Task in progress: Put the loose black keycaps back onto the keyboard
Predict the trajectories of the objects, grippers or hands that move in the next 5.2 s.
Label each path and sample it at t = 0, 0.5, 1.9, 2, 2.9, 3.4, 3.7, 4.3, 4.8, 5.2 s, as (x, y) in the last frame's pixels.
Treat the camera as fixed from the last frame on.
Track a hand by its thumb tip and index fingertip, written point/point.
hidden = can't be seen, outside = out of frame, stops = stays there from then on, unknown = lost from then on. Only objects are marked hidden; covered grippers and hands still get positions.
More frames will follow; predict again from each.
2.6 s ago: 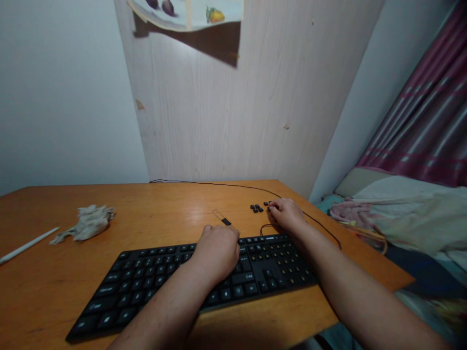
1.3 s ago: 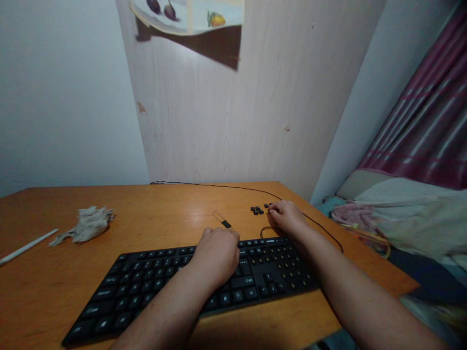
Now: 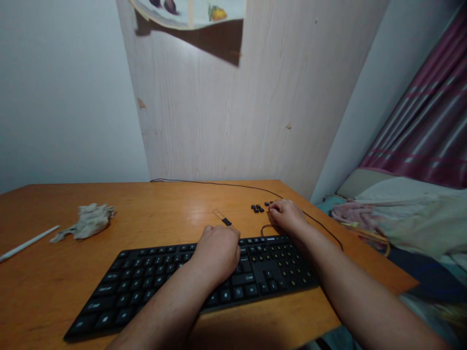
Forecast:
small black keycap: hidden (270, 209) (260, 248) (260, 249) (259, 249) (259, 247) (262, 237) hidden hidden hidden
right hand: (272, 210)/(270, 210) (272, 211)/(269, 211) (267, 252)/(260, 249) (266, 254)/(260, 249) (267, 252)/(261, 251) (267, 250)/(262, 250) (270, 241)/(269, 245) (275, 243)/(277, 249) (293, 241)/(291, 242) (293, 240)/(290, 241)

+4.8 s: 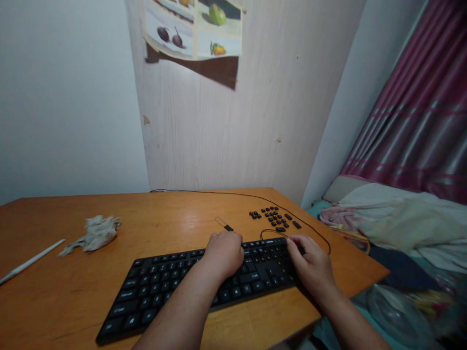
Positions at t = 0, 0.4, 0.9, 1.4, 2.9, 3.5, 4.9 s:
right hand: (290, 242)/(287, 243) (290, 242)/(287, 243) (288, 242)/(286, 246) (287, 244)/(285, 248) (286, 245)/(284, 249) (285, 245)/(283, 249) (273, 251)/(268, 249)

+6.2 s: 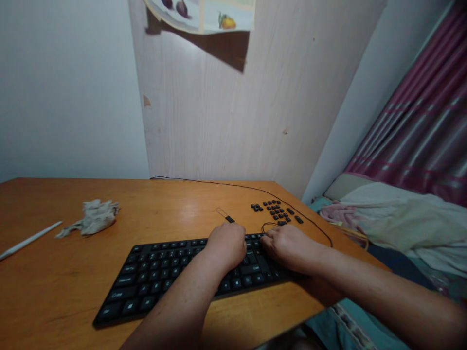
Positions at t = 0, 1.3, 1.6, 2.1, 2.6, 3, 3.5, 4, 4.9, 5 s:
small black keycap: hidden hidden hidden (264, 235) (261, 240) (262, 248) stops
left hand: (240, 239)/(240, 241) (241, 240)/(240, 241) (242, 239)/(241, 240) (259, 235)/(267, 238) (259, 242)/(260, 230) (246, 229)/(249, 225) (248, 242)/(253, 244) (255, 248)/(257, 250) (251, 247)/(255, 247) (251, 246)/(255, 247)
right hand: (266, 246)/(270, 249) (271, 250)/(274, 253) (272, 251)/(273, 255) (270, 241)/(266, 243) (265, 245)/(261, 243) (266, 253)/(262, 252) (265, 254)/(260, 255) (263, 254)/(254, 253) (264, 254)/(261, 259) (263, 254)/(261, 259)

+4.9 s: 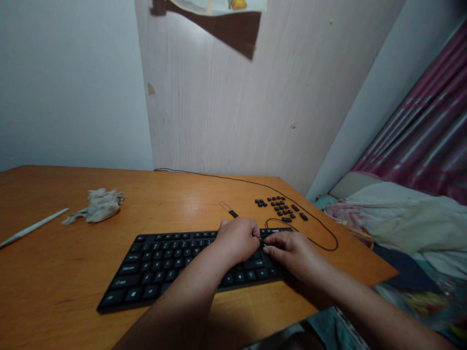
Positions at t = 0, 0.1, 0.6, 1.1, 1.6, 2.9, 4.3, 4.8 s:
left hand: (254, 241)/(258, 242) (254, 241)/(258, 242) (262, 244)/(262, 246) (259, 243)/(260, 247) (264, 246)/(260, 246) (260, 244)/(260, 244) stops
right hand: (267, 250)/(264, 254) (266, 250)/(263, 254) (264, 249)/(260, 250) (267, 248)/(263, 253) (266, 247)/(266, 252) (263, 241)/(271, 246) (267, 245)/(263, 248) (269, 248)/(264, 249)

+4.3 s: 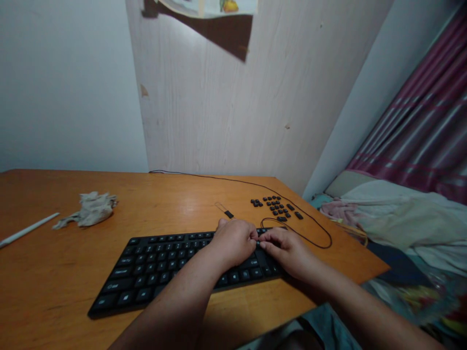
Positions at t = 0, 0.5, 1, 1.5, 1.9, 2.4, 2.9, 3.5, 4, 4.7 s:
left hand: (254, 240)/(255, 246) (256, 243)/(255, 248) (257, 243)/(255, 248) (255, 243)/(256, 248) (245, 234)/(249, 234) (255, 239)/(250, 232) (245, 234)/(247, 226) (235, 223)/(237, 221) (234, 225)/(236, 225) (238, 226)/(235, 231)
right hand: (262, 245)/(258, 247) (264, 247)/(259, 249) (264, 248)/(260, 249) (264, 248)/(258, 249) (264, 248)/(260, 250) (262, 246)/(259, 251) (269, 245)/(261, 246) (271, 251)/(261, 251) (269, 246)/(256, 242) (274, 213)/(271, 215)

